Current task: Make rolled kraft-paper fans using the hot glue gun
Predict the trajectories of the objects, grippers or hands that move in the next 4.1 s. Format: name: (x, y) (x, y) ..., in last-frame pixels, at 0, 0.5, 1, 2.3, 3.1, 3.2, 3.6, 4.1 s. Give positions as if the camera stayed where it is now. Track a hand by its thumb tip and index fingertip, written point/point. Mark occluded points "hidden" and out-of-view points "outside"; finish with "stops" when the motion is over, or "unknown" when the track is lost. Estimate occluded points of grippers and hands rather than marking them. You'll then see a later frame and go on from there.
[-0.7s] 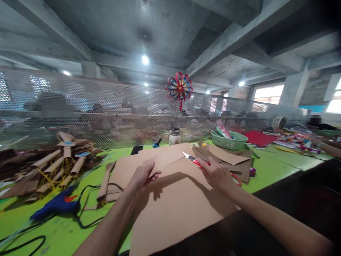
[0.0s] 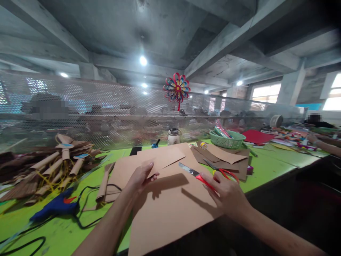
small kraft paper piece: (165, 159) (168, 160) (169, 159) (168, 162) (172, 165) (173, 161) stops
red utility knife: (200, 177) (196, 170) (198, 168) (200, 166) (199, 171) (197, 164) stops
left hand: (155, 165)/(154, 166) (159, 164)/(158, 168) (158, 165)/(154, 168) (162, 168)/(158, 180) (165, 169)/(161, 176) (166, 169)/(164, 172) (163, 166)/(158, 181) (163, 166)/(158, 180)
right hand: (209, 186)/(201, 175) (201, 177)/(196, 166) (203, 172)/(197, 163) (205, 171)/(201, 162) (205, 176)/(198, 166) (206, 174)/(199, 164) (205, 172)/(200, 162) (204, 170)/(200, 161)

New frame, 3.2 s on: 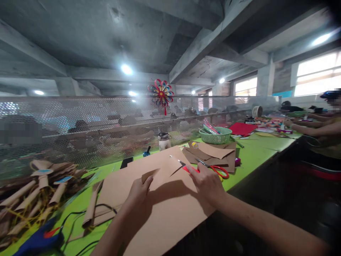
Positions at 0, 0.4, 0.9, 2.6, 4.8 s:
small kraft paper piece: (163, 169) (163, 168) (164, 168) (177, 163) hidden
red utility knife: (185, 167) (186, 166) (188, 167) hidden (212, 165)
left hand: (155, 178)/(155, 181) (153, 175)/(148, 192) (153, 175)/(149, 191) (147, 184)/(145, 189) (151, 191)/(150, 191)
right hand: (194, 175)/(187, 167) (193, 173)/(188, 165) (193, 172)/(189, 164) (188, 163)/(192, 166) unknown

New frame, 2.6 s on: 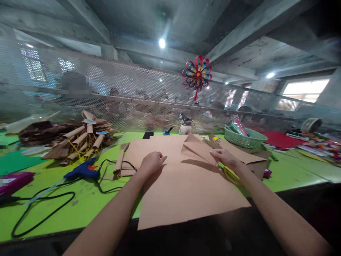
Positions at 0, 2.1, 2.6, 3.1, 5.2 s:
small kraft paper piece: (199, 149) hidden (191, 144) (196, 140) (169, 142)
large kraft paper sheet: (189, 191) hidden (228, 143) stops
left hand: (165, 157)/(162, 161) (167, 164)/(166, 164) (165, 160)/(166, 160) (171, 159)/(168, 162) (170, 160)/(175, 147)

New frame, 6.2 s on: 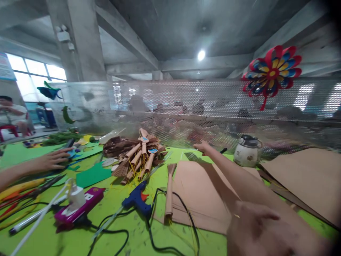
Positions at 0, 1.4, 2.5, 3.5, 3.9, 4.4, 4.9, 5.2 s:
black smartphone: (199, 146) (234, 191) (231, 202) (231, 205) (233, 205) (230, 202) stops
left hand: (275, 239)/(288, 222) (224, 189)/(235, 188) (221, 185)/(236, 188) (218, 183)/(232, 189) (219, 183)/(235, 190) (217, 182)/(231, 188) stops
right hand: (195, 145)/(197, 145) (245, 214)/(247, 186) (247, 224)/(245, 191) (266, 216)/(256, 189) (255, 228)/(240, 201) (266, 223)/(254, 203) (263, 227)/(248, 209) (267, 228)/(252, 207)

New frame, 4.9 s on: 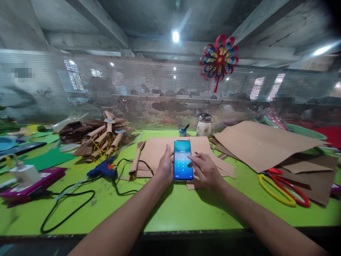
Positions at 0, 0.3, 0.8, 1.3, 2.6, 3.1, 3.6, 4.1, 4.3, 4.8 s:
right hand: (194, 165)/(187, 157) (196, 165)/(189, 155) (191, 166)/(185, 154) (191, 169)/(184, 160) (193, 159)/(195, 168) (188, 165)/(192, 170) (187, 167)/(193, 170) (193, 157)/(196, 167) (201, 152)/(200, 159) (200, 155)/(196, 153)

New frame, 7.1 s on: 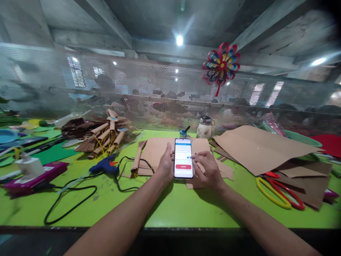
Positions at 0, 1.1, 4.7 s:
black smartphone: (183, 159) (182, 159) (163, 134)
right hand: (194, 165)/(192, 164) (196, 158)/(197, 167) (165, 131)/(166, 132)

